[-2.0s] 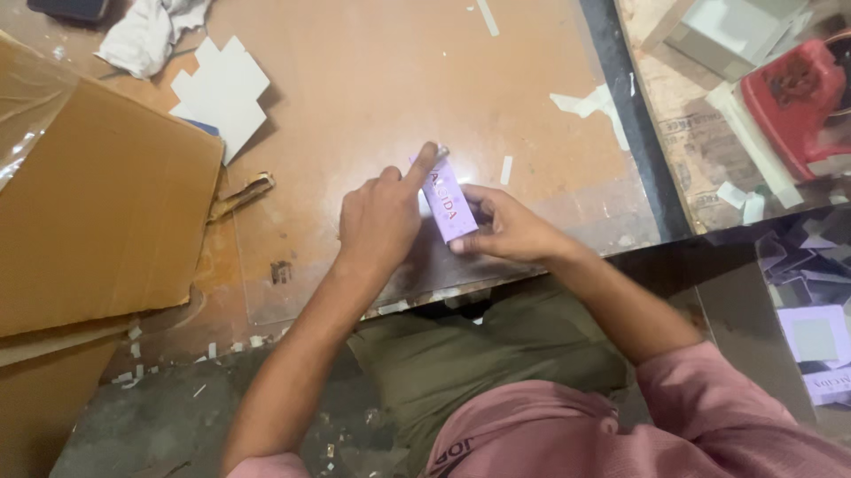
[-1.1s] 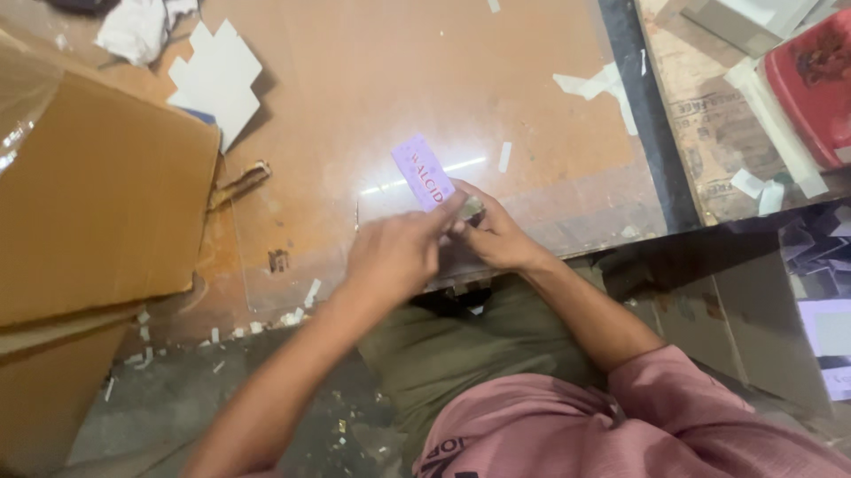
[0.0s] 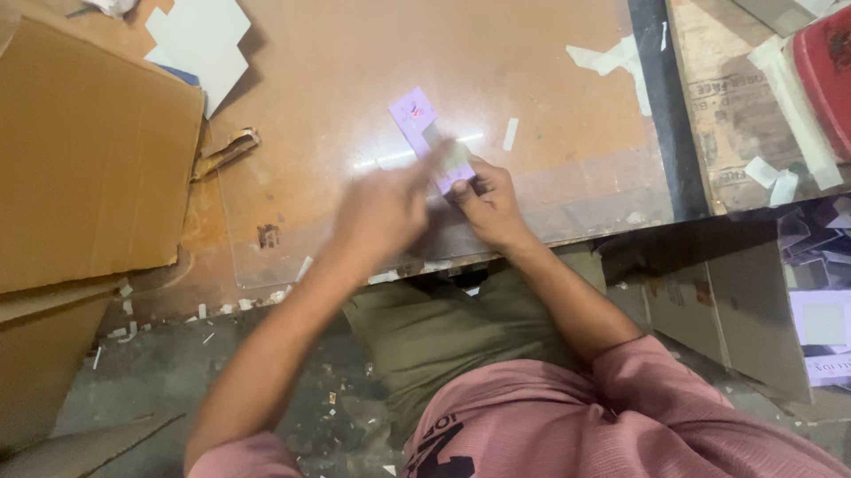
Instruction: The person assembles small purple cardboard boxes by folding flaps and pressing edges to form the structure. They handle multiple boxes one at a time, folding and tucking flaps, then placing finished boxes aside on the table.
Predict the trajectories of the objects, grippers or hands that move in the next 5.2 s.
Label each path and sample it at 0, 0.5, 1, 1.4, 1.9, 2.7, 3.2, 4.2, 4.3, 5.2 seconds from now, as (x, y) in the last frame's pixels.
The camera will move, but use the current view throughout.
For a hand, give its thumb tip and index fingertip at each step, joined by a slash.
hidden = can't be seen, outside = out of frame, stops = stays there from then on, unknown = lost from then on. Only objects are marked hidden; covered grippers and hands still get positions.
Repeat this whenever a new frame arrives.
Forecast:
small purple cardboard box: (431, 141) (420, 145) (414, 155) (422, 140) (394, 154) (415, 166) (400, 150) (402, 164) (403, 169) (418, 138)
flat wooden stick: (449, 157) (383, 96) (426, 158) (389, 153) (422, 170) (367, 177) (415, 170) (372, 128) (389, 153) (314, 206)
left hand: (419, 161)/(443, 111) (387, 137)/(398, 88) (413, 185)/(431, 140) (380, 162)/(383, 114) (413, 188)/(421, 155) (349, 161)/(338, 140) (403, 195)/(401, 156) (362, 149)/(359, 118) (375, 172)/(378, 136) (383, 190)/(388, 180)
right hand: (456, 177)/(442, 171) (444, 190)/(432, 180) (445, 193)/(432, 185) (443, 191)/(433, 157) (430, 182)/(425, 173) (466, 169)/(444, 163) (440, 205)/(430, 176) (429, 197)/(420, 196) (430, 198)/(419, 196) (457, 181)/(446, 175)

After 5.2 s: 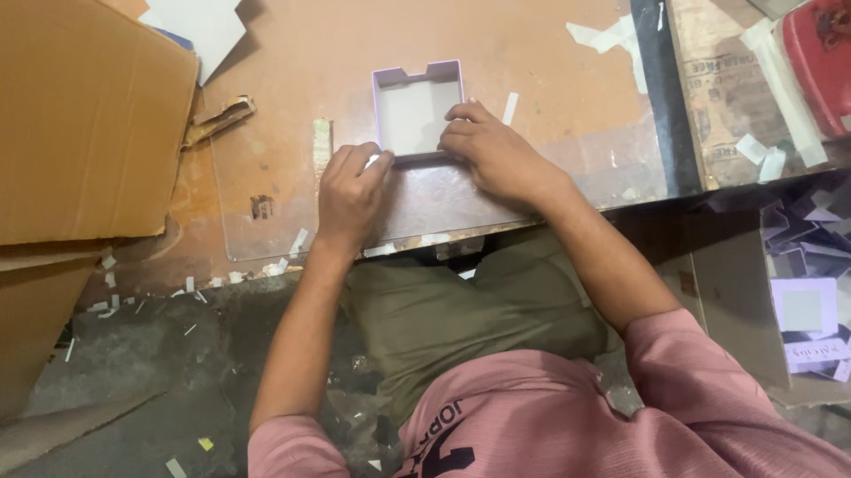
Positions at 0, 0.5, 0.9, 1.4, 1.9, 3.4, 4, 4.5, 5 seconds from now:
small purple cardboard box: (419, 113) (416, 119) (415, 119) (437, 111) (422, 130) (410, 125) (400, 147) (406, 177) (412, 174)
flat wooden stick: (322, 153) (322, 153) (322, 153) (322, 153) (316, 170) (377, 122) (367, 97) (293, 80) (352, 133)
left hand: (382, 166)/(388, 155) (393, 163)/(388, 164) (402, 162)/(387, 160) (406, 153)/(391, 145) (333, 160)/(307, 146) (376, 141)/(381, 101) (345, 124)/(355, 85) (289, 88)/(280, 64) (375, 137)/(384, 124)
right hand: (458, 159)/(446, 152) (461, 163)/(447, 158) (467, 165)/(444, 158) (419, 187)/(413, 149) (458, 140)/(440, 149) (430, 184)/(417, 166) (418, 173)/(405, 153) (451, 120)/(418, 119) (432, 221)/(435, 109)

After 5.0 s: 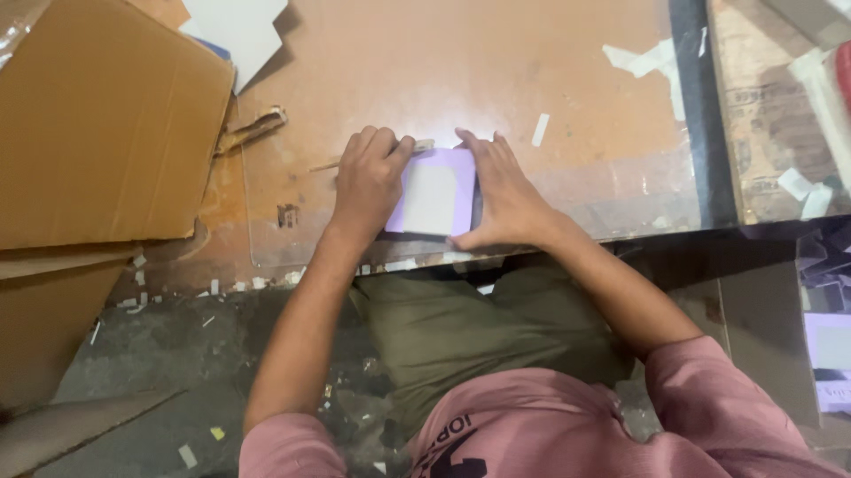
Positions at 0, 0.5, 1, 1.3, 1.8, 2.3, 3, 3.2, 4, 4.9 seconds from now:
small purple cardboard box: (433, 193) (435, 192) (421, 191) (431, 185) (457, 168) (465, 150) (499, 142) (502, 144) (533, 166) (532, 171)
flat wooden stick: (379, 155) (379, 221) (391, 212) (397, 207) (425, 258) (398, 185) (390, 215) (388, 224) stops
left hand: (399, 154)/(409, 142) (366, 236)/(377, 221) (440, 181)/(445, 160) (448, 236)/(457, 226) (394, 282)/(411, 254) (392, 204)/(389, 184) (454, 132)/(469, 98) (452, 142)/(466, 110) (503, 187)/(501, 150) (514, 210)/(505, 189)
right hand: (451, 240)/(460, 129) (451, 237)/(471, 142) (449, 244)/(482, 128) (456, 249)/(491, 131) (478, 203)/(492, 135) (501, 162)/(508, 130) (545, 118)/(524, 142) (545, 124)/(525, 146) (574, 169)/(544, 151) (563, 156)/(553, 140)

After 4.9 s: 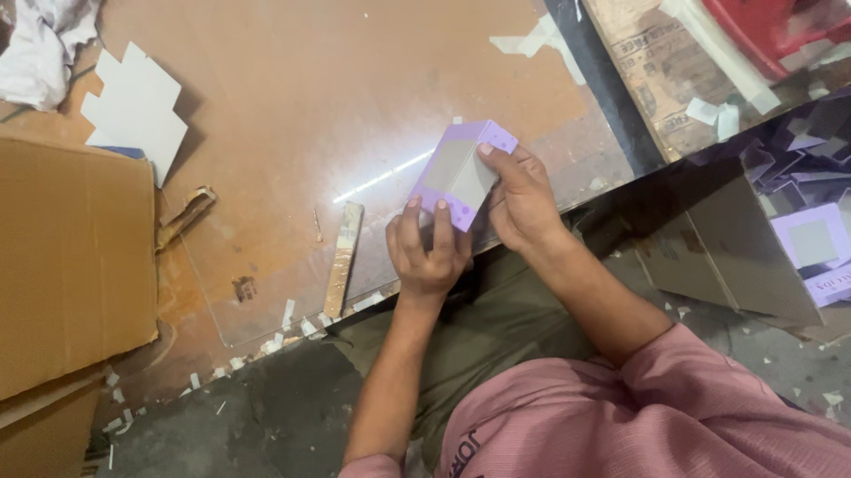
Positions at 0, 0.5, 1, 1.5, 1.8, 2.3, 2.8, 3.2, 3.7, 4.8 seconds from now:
small purple cardboard box: (461, 173) (456, 172) (457, 176) (458, 177) (458, 173) (427, 152) (431, 121) (423, 108) (390, 103) (544, 197)
left hand: (459, 214)/(439, 200) (451, 216)/(435, 190) (473, 232)/(421, 198) (457, 223)/(418, 197) (453, 222)/(416, 190) (436, 219)/(405, 189) (410, 206)/(385, 174) (338, 199)/(313, 176) (339, 190)/(320, 174) (345, 190)/(333, 180)
right hand: (486, 148)/(473, 137) (480, 146)/(469, 137) (467, 149)/(461, 146) (469, 150)/(465, 148) (468, 146)/(466, 147) (465, 151)/(451, 145) (402, 156)/(406, 135) (371, 184)/(371, 118) (372, 167)/(382, 147) (591, 217)/(605, 185)

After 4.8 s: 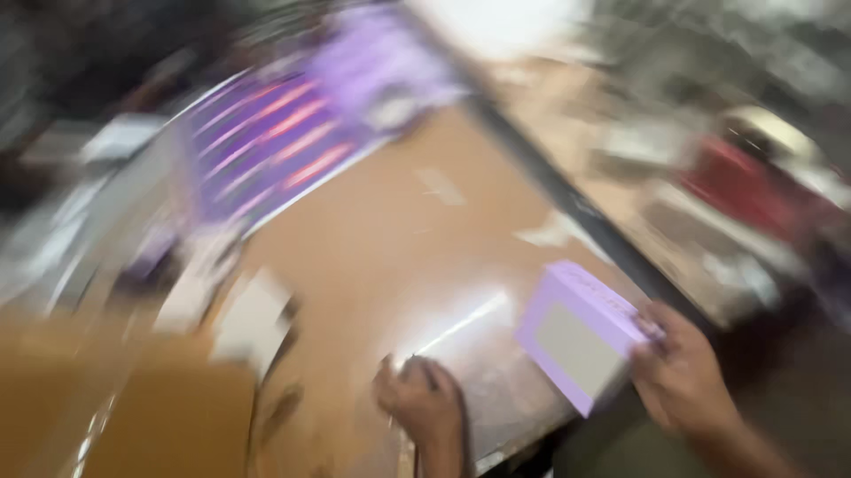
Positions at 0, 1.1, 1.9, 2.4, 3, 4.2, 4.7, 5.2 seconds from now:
flat wooden stick: hidden hidden (354, 422) (358, 399) (303, 304) (301, 265) (295, 260) (321, 253)
right hand: (630, 343)/(631, 315) (747, 335)/(762, 312) (568, 358)/(570, 346) (431, 344)/(453, 341) (343, 264)/(359, 265) (332, 275)/(337, 276) (334, 272)/(340, 273) (331, 278)/(336, 263)

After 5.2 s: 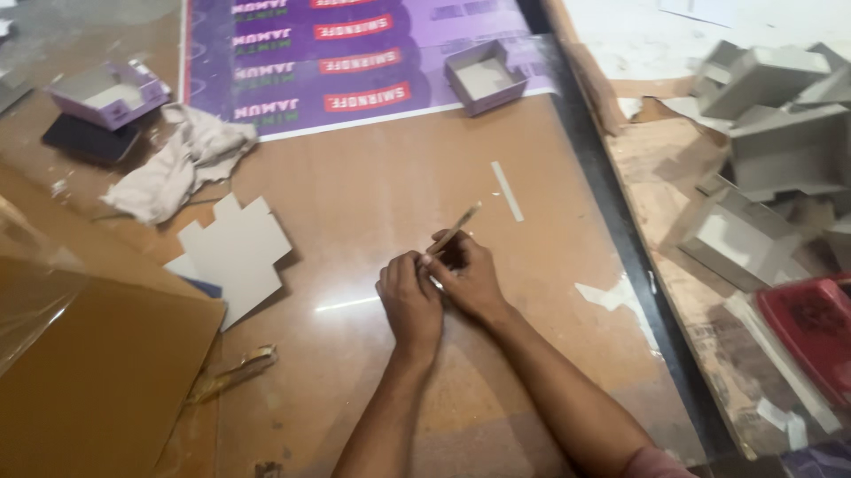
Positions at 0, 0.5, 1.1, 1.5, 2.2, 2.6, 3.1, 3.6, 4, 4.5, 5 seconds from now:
flat wooden stick: (449, 234) (456, 238) (453, 234) (427, 247) (410, 263) (381, 262) (428, 251) (403, 253) (413, 260) (446, 252) (328, 270)
left hand: (422, 265)/(420, 260) (425, 267)/(422, 263) (427, 269)/(419, 254) (411, 268)/(401, 264) (413, 267)/(404, 260) (405, 266)/(394, 258) (406, 267)/(400, 262) (424, 262)/(399, 248) (426, 263)/(414, 247) (435, 273)/(429, 260) (376, 253)/(371, 258)
right hand: (425, 257)/(433, 242) (426, 256)/(433, 241) (447, 235)/(429, 235) (459, 222)/(438, 223) (420, 273)/(404, 251) (420, 280)/(409, 245) (448, 243)/(474, 202) (433, 258)/(414, 256) (473, 225)/(448, 221) (466, 226)/(474, 209) (409, 283)/(395, 264)

